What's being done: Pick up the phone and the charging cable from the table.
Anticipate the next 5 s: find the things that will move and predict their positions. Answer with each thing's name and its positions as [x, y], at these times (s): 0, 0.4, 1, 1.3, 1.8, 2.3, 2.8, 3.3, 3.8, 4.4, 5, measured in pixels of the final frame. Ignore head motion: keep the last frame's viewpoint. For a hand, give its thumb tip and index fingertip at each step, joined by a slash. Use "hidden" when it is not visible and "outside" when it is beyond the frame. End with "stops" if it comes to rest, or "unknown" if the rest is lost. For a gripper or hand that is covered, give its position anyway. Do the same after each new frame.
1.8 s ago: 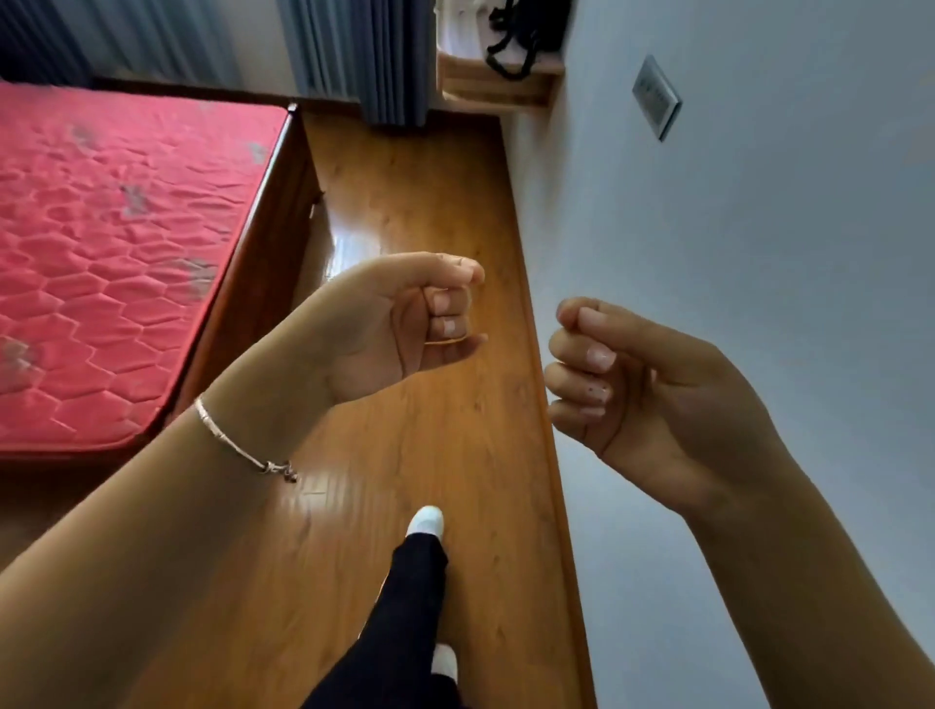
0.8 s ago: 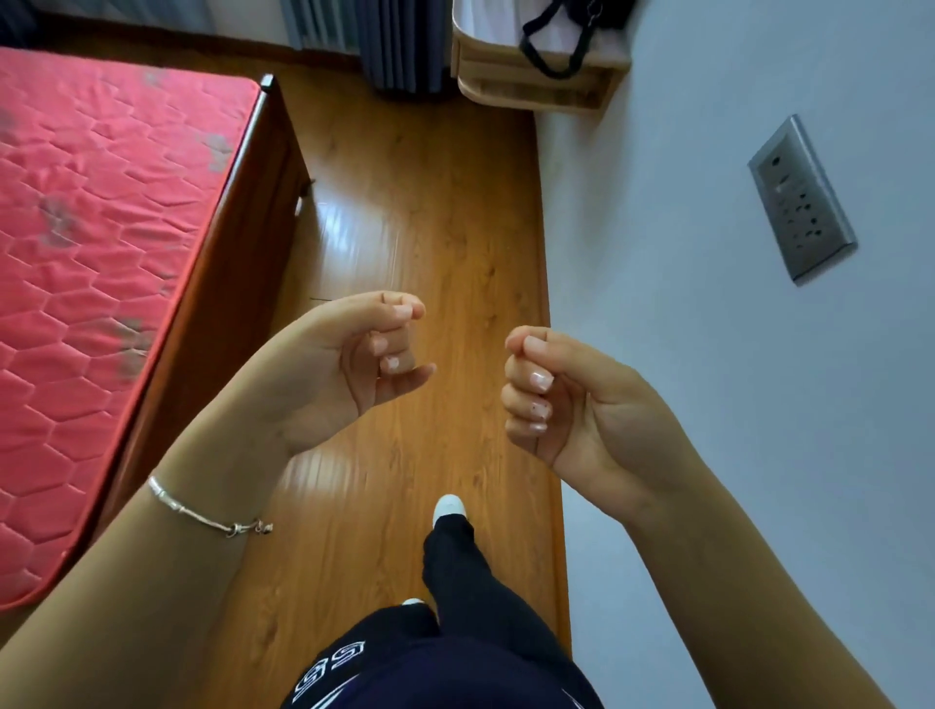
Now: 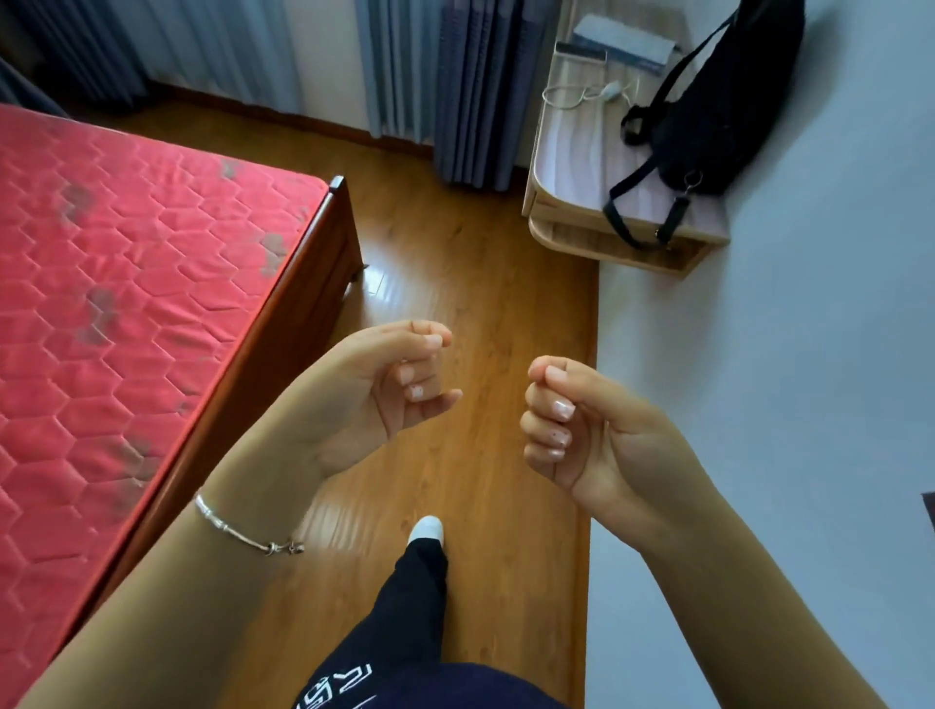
left hand: [440, 346]/[445, 344] [456, 185]/[457, 178] [498, 54]/[499, 48] [477, 32]/[477, 28] outside outside outside outside outside [606, 7]/[607, 3] [590, 48]/[587, 56]
right hand: [544, 372]/[533, 381] [516, 192]/[505, 190] [553, 45]/[547, 39] [532, 26]/[527, 22] outside outside outside outside outside outside [623, 2]/outside

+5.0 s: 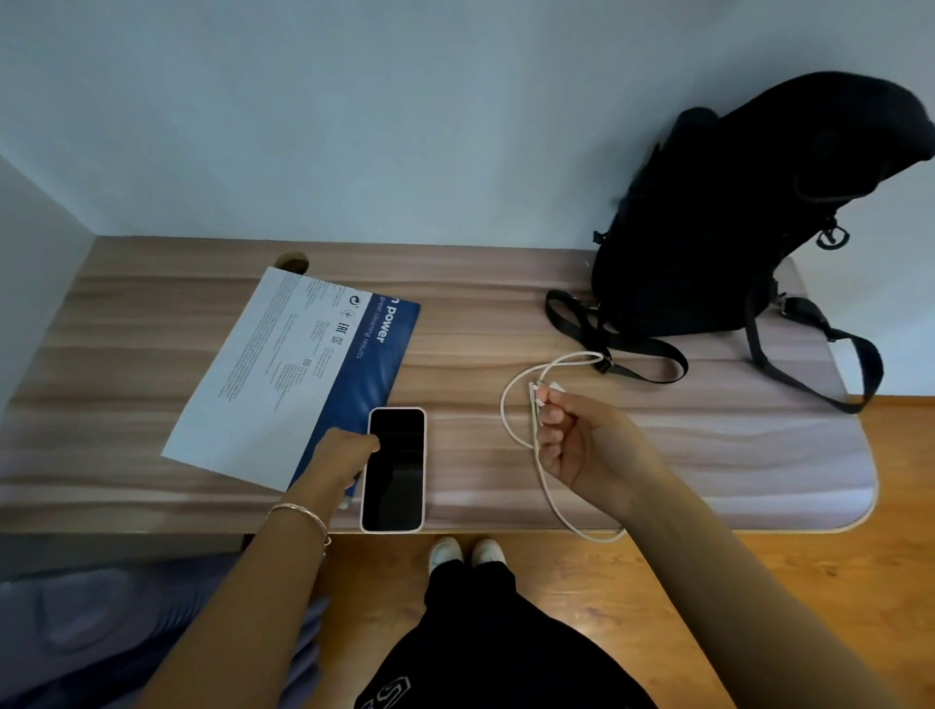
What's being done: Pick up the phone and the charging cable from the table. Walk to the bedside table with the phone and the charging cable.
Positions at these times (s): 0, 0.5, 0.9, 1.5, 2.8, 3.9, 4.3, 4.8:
smartphone in a white case: [394, 469] [394, 469] [398, 467] [416, 432] [443, 415] [534, 392] [635, 448] [867, 590]
white charging cable with plug: [536, 421] [536, 421] [536, 421] [583, 416] [609, 429] [875, 626] outside outside
left hand: [373, 448]/[370, 452] [391, 448]/[357, 443] [389, 452]/[386, 458] [393, 404]/[390, 402] [417, 385]/[415, 379] [520, 349]/[533, 348] [632, 400]/[647, 400] [890, 542]/[898, 548]
right hand: [540, 395]/[542, 399] [575, 408]/[566, 406] [583, 415]/[584, 416] [525, 458]/[577, 410] [550, 455]/[557, 449] [689, 456]/[666, 438] [815, 570]/[801, 552] outside

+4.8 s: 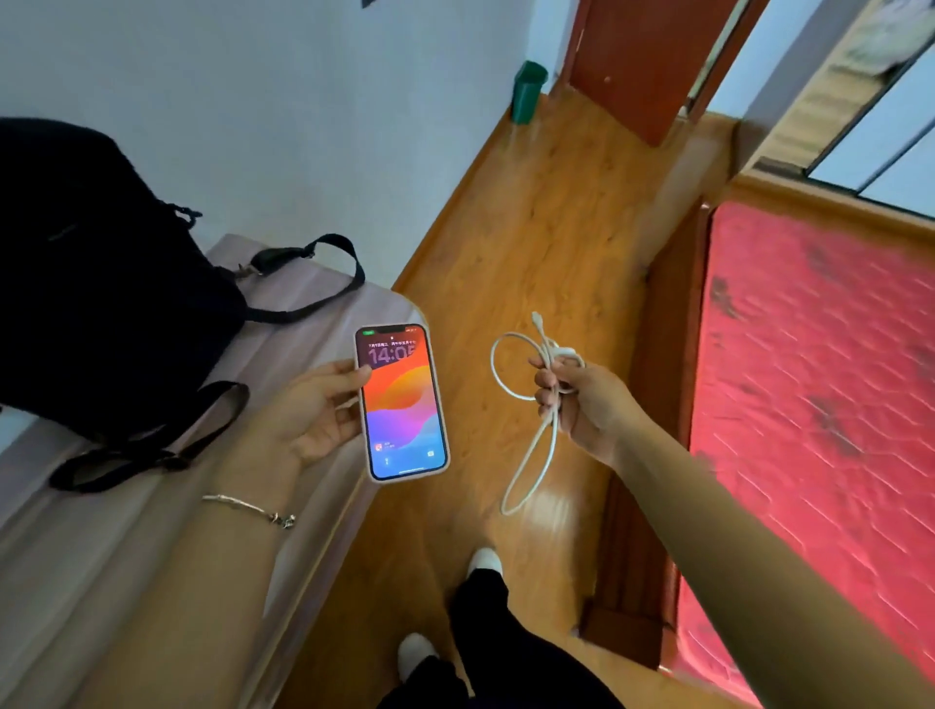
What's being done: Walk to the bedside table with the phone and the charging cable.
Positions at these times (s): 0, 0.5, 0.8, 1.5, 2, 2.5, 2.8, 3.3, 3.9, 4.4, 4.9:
smartphone in a white case: [402, 402] [549, 290] [570, 239] [625, 101] [634, 50] [630, 16] outside outside outside outside outside
white charging cable with plug: [544, 387] [674, 313] [672, 269] [702, 136] [704, 69] [690, 37] [685, 6] outside outside outside outside
left hand: [373, 369]/[385, 364] [531, 257]/[540, 256] [557, 202]/[560, 210] [612, 82]/[624, 77] [627, 15]/[630, 24] outside outside outside outside outside outside
right hand: [547, 363]/[528, 362] [675, 292]/[660, 284] [674, 253]/[662, 243] [705, 129]/[700, 117] [705, 62]/[698, 54] [691, 32]/[683, 23] [687, 3]/outside outside outside outside outside

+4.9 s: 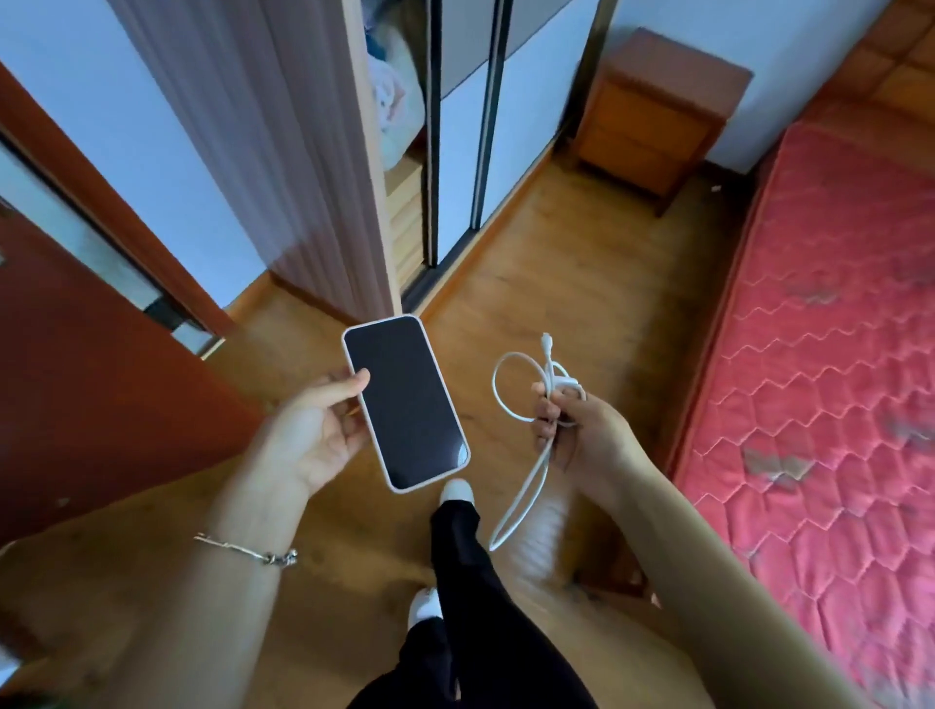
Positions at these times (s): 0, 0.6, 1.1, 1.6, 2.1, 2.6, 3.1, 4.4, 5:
smartphone in a white case: [406, 402] [503, 219] [573, 117] [636, 22] [695, 4] outside outside outside [689, 16]
white charging cable with plug: [544, 414] [601, 252] [649, 167] [710, 68] [760, 40] [776, 13] outside outside [724, 23]
left hand: [372, 374]/[375, 361] [477, 206]/[481, 203] [555, 103]/[558, 111] [619, 13]/[622, 22] outside/[675, 8] outside outside outside [680, 20]/[681, 21]
right hand: [546, 391]/[531, 390] [606, 241]/[596, 228] [655, 161]/[647, 148] [717, 65]/[713, 49] [763, 40]/[762, 25] [780, 13]/outside outside outside [724, 28]/[722, 17]

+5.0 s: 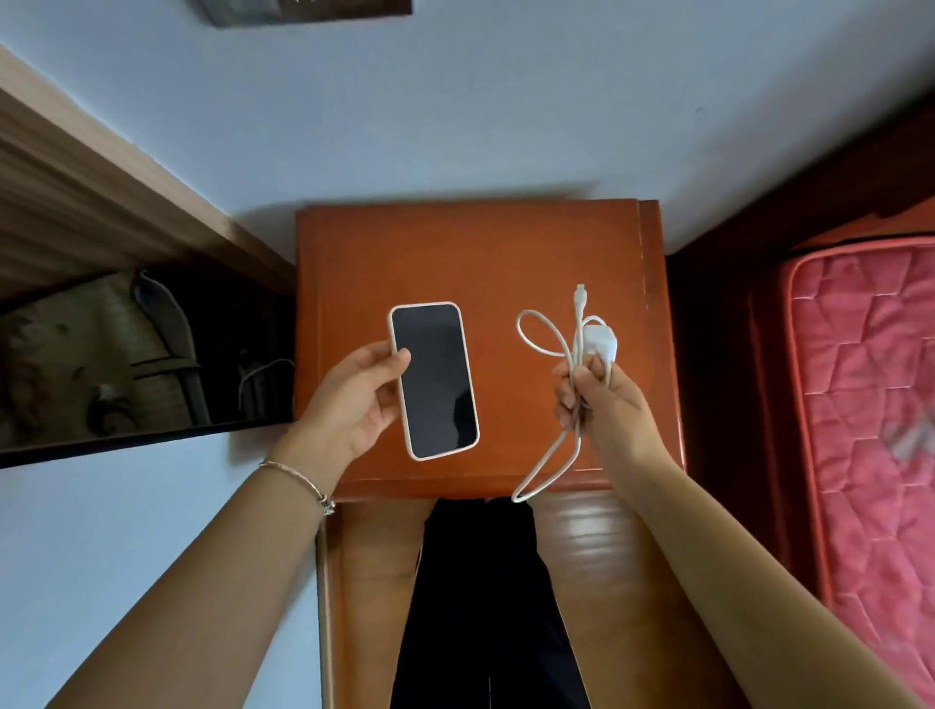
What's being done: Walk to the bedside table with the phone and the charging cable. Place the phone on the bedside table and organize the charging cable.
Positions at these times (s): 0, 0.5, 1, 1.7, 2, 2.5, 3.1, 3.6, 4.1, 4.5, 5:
smartphone in a white case: [434, 380] [454, 389] stops
white charging cable with plug: [570, 377] [566, 374] [567, 384] [560, 384] [562, 375] [611, 272] [703, 287] [630, 302] [496, 221] [372, 245] [304, 228]
left hand: [409, 359]/[413, 343] [436, 373]/[437, 363] [423, 387]/[419, 367] [426, 384]/[414, 373] [409, 358]/[406, 352] [416, 180]/[436, 183] [442, 166]/[459, 182] [206, 109]/[217, 118] [134, 72]/[196, 106] [184, 86]/[202, 107] [107, 200]/[101, 204]
right hand: [575, 368]/[555, 376] [567, 369]/[550, 375] [567, 379]/[550, 387] [557, 381]/[540, 389] [565, 366]/[545, 379] [610, 239]/[583, 292] [680, 233]/[640, 320] [661, 242]/[616, 406] [473, 169]/[430, 326] [310, 115]/[300, 342] [621, 29]/[512, 27]

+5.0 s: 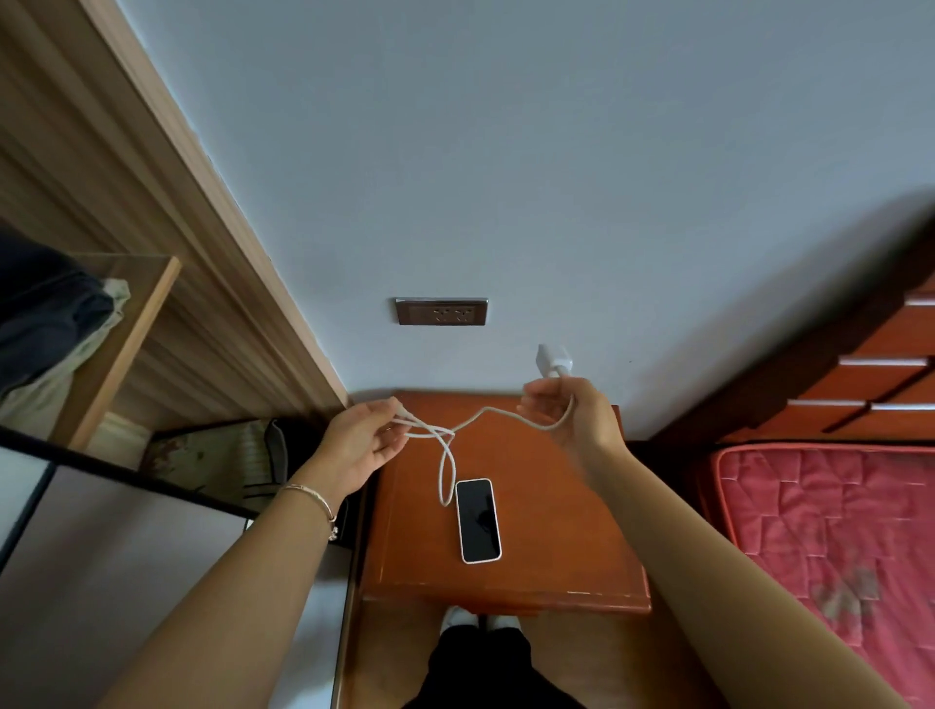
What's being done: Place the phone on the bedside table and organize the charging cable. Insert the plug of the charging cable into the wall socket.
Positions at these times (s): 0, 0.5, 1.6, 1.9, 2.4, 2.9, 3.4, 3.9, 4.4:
white charging cable with plug: [467, 422] [494, 451] [525, 493] [533, 463] [539, 436] [497, 420] [449, 424] [432, 424] [431, 416]
left hand: [397, 406]/[400, 409] [403, 419]/[402, 423] [421, 438]/[423, 435] [467, 392]/[478, 387] [531, 436]/[548, 422] [479, 439]/[487, 435] [429, 448]/[431, 441] [419, 445]/[422, 438] [416, 441]/[418, 432]
right hand: [555, 385]/[530, 392] [559, 378]/[540, 386] [571, 374]/[545, 385] [545, 344]/[514, 342] [562, 330]/[540, 324] [553, 316]/[528, 331] [484, 334]/[474, 352] [468, 332]/[457, 348] [466, 328]/[455, 343]

